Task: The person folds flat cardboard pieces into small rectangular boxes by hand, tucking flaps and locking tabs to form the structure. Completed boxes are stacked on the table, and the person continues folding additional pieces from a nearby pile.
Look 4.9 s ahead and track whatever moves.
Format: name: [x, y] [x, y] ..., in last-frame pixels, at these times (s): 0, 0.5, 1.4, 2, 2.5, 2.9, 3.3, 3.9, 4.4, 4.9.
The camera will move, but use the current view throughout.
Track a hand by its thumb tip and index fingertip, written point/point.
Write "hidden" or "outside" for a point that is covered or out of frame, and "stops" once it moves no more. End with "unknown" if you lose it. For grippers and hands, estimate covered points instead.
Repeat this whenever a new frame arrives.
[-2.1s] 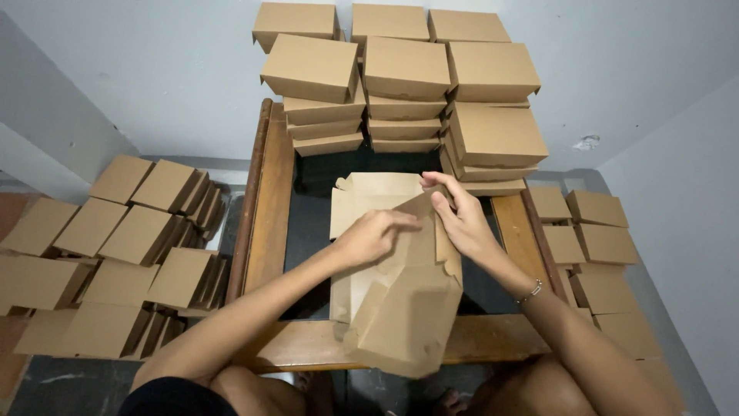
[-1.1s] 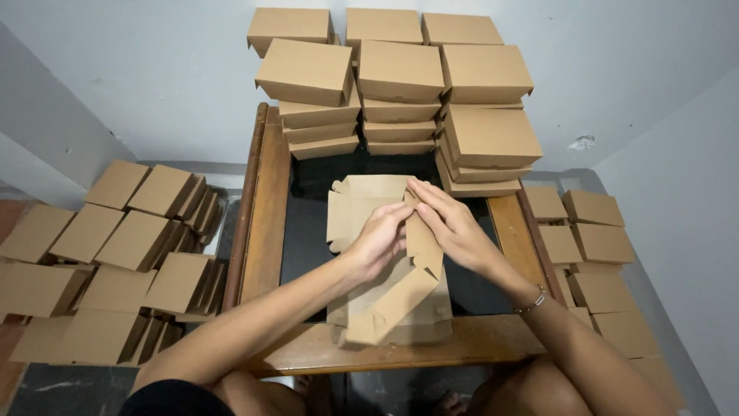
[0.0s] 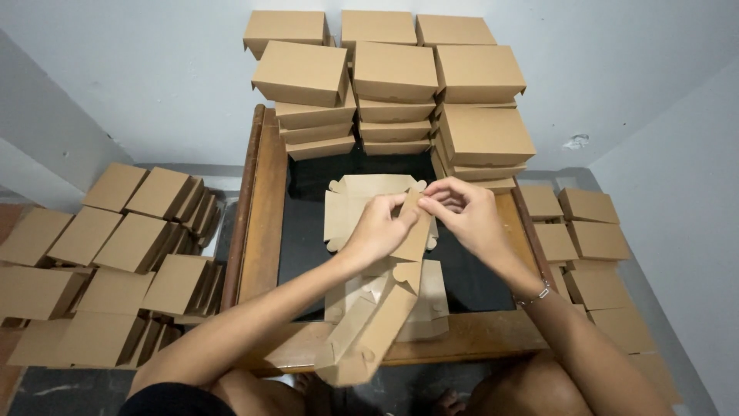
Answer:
brown cardboard clamshell box: [390, 275] [393, 276] [390, 262] [391, 256] [398, 251] [401, 251] [407, 249] [413, 258] [411, 261] [390, 210]
left hand: [422, 211]/[428, 213] [423, 230]/[425, 206] [423, 237]/[430, 211] [413, 211]/[417, 198] [413, 207]/[417, 204] [414, 207]/[417, 201] [416, 206]/[411, 189] [425, 214]/[424, 197] [433, 221]/[432, 214] [386, 173]/[380, 164]
right hand: [421, 201]/[423, 193] [418, 197]/[421, 200] [429, 200]/[428, 199] [419, 199]/[424, 199] [422, 199]/[431, 196] [423, 195]/[433, 194] [438, 181]/[435, 173] [417, 199]/[421, 187] [416, 207]/[416, 200] [424, 209]/[424, 188]

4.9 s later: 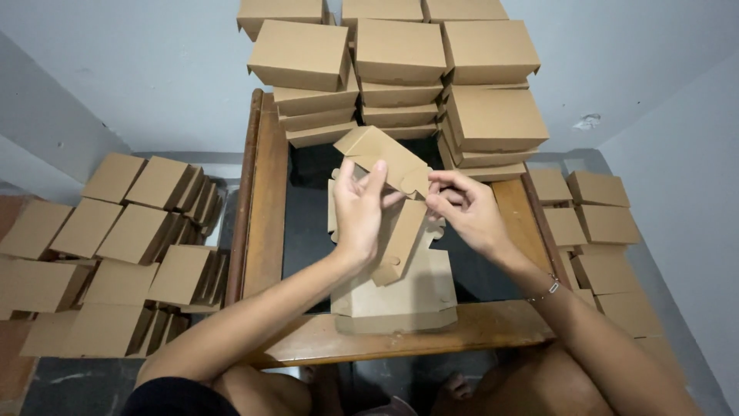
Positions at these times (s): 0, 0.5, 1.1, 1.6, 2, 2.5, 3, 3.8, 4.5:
brown cardboard clamshell box: [390, 199] [381, 168] [396, 169] [406, 171] [404, 171] [403, 175] [398, 189] [402, 187] [389, 213]
left hand: [385, 160]/[379, 151] [438, 191]/[428, 217] [422, 189]/[422, 169] [422, 188]/[428, 186] [422, 186]/[426, 186] [419, 186]/[421, 168] [408, 187]/[414, 184] [412, 235]/[428, 233] [427, 211]/[427, 194]
right hand: [426, 197]/[426, 175] [439, 190]/[448, 157] [432, 189]/[439, 168] [428, 189]/[442, 183] [430, 186]/[446, 183] [436, 181]/[449, 174] [424, 193]/[433, 209] [488, 152]/[460, 161] [427, 179]/[422, 176]

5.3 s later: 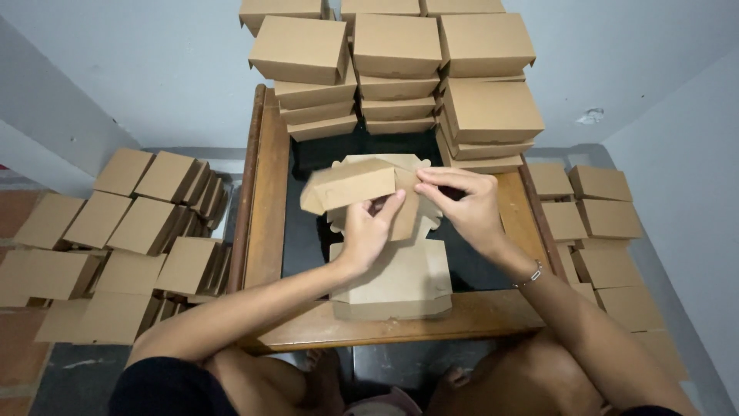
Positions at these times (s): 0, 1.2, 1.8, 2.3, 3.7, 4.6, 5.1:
brown cardboard clamshell box: [369, 196] [377, 194] [379, 194] [382, 196] [362, 163] [368, 193] [376, 183]
left hand: [406, 190]/[406, 183] [406, 197]/[405, 199] [415, 192]/[403, 187] [415, 192]/[410, 188] [395, 197]/[389, 194] [410, 214]/[405, 192] [407, 197]/[401, 178]
right hand: [416, 186]/[417, 175] [414, 190]/[422, 184] [417, 185]/[425, 180] [415, 184]/[428, 167] [420, 190]/[422, 184] [388, 230]/[402, 208] [423, 190]/[420, 184]

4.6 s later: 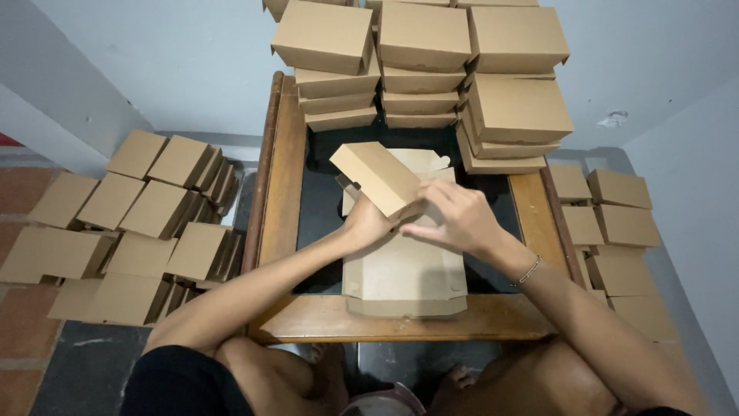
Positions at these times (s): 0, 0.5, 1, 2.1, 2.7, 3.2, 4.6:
brown cardboard clamshell box: [381, 185] [389, 175] [395, 181] [378, 201] [378, 200] [378, 198] [368, 193]
left hand: [424, 208]/[419, 185] [421, 190]/[415, 171] [406, 164]/[400, 158] [420, 188]/[419, 188] [418, 189]/[419, 186] [434, 225]/[427, 175] [403, 221]/[404, 213]
right hand: [400, 223]/[415, 202] [438, 184]/[435, 178] [438, 179]/[432, 172] [433, 185]/[432, 177] [425, 187]/[425, 184] [436, 179]/[439, 173] [423, 231]/[421, 223]

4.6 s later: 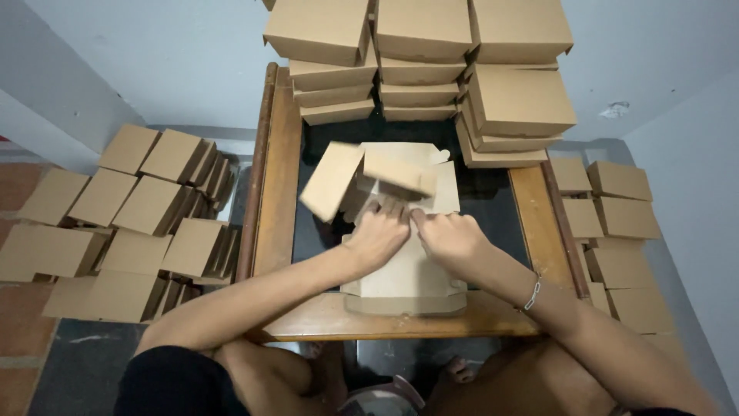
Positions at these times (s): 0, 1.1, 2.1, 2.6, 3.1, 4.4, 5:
brown cardboard clamshell box: [367, 187] [376, 183] [379, 179] stops
left hand: [404, 216]/[404, 208] [413, 227]/[422, 206] [422, 167]/[420, 176] [444, 191]/[437, 178] [439, 191]/[435, 183] [439, 188]/[437, 182] [433, 184]/[432, 176]
right hand: [424, 226]/[422, 218] [427, 182]/[437, 162] [434, 179]/[441, 170] [441, 173]/[436, 167] [446, 167]/[440, 166] [438, 174]/[438, 171] [437, 174]/[437, 170]

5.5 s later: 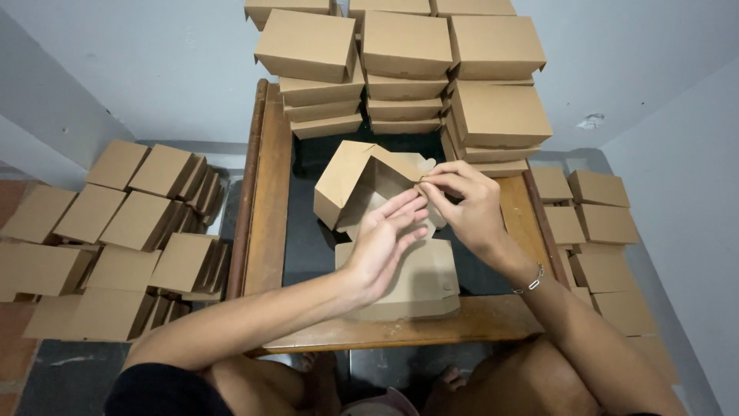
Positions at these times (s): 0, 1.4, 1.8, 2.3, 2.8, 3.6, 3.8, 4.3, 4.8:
brown cardboard clamshell box: [369, 190] [363, 230] [378, 223] [378, 223] [378, 218] [389, 221] [389, 221] [393, 222] [406, 219]
left hand: [412, 211]/[416, 192] [443, 266]/[458, 225] [405, 278]/[431, 255] [405, 273]/[434, 260] [407, 269]/[438, 260] [387, 287]/[410, 197] [380, 281]/[403, 188] [376, 276]/[403, 180] [378, 281]/[405, 190]
right hand: [424, 183]/[421, 178] [414, 196]/[411, 193] [411, 200]/[412, 204] [413, 197]/[409, 201] [418, 193]/[419, 198] [424, 199]/[431, 205] [425, 197]/[434, 207] [428, 198]/[432, 205] [431, 191]/[427, 187]

